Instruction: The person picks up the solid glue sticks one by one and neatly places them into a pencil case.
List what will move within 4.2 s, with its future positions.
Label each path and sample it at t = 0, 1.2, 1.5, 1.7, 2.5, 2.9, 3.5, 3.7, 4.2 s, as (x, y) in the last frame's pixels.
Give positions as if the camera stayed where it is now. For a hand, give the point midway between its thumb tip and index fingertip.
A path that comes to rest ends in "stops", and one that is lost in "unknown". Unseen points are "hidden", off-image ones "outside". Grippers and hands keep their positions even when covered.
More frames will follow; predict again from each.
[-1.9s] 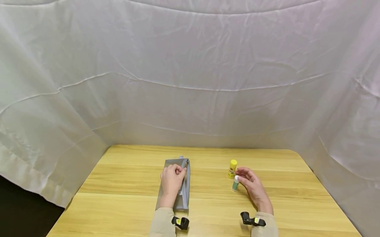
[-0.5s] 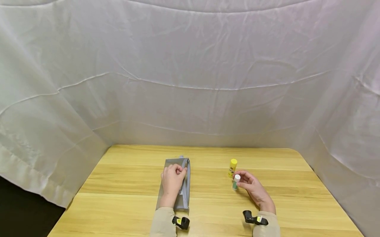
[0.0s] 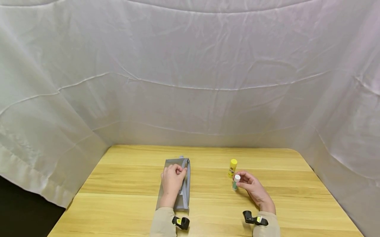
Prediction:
green and white glue stick: (236, 182) (231, 182) (229, 183) (227, 182) (220, 183) (214, 183) (210, 183) (208, 183) (206, 182)
right hand: (237, 180) (232, 179) (230, 180) (229, 180) (221, 180) (215, 181) (209, 181) (208, 181) (207, 178)

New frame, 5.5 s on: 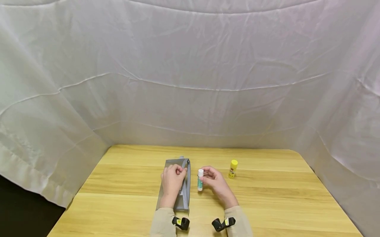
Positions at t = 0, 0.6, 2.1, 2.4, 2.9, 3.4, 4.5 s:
green and white glue stick: (201, 180) (198, 180) (196, 179) (193, 181) stops

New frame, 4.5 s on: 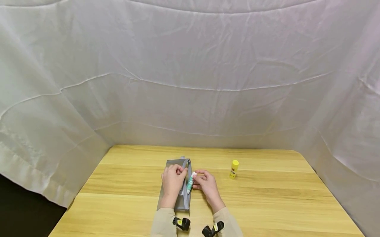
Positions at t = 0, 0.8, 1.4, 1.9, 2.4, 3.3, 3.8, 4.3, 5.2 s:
right hand: (195, 173) (196, 173) (199, 171) (201, 170) (205, 169) (212, 167) (216, 165) (220, 164) (232, 164)

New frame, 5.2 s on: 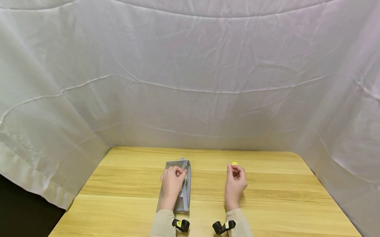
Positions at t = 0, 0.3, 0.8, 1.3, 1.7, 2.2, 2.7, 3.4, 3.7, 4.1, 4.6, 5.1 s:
right hand: (232, 165) (235, 166) (240, 166) (243, 166) (243, 166) (241, 165) (238, 165) stops

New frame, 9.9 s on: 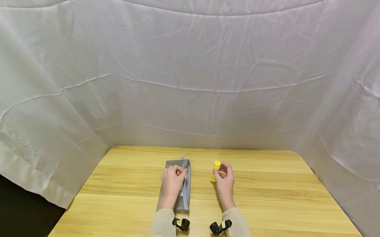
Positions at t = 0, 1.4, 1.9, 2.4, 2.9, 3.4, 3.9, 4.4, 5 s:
yellow glue stick: (216, 171) (205, 174) (201, 176) (196, 178) (193, 181) (192, 180) (192, 180) (187, 178) (186, 178)
right hand: (218, 166) (208, 168) (205, 169) (201, 171) (198, 172) (197, 172) (197, 171) (194, 170) (194, 169)

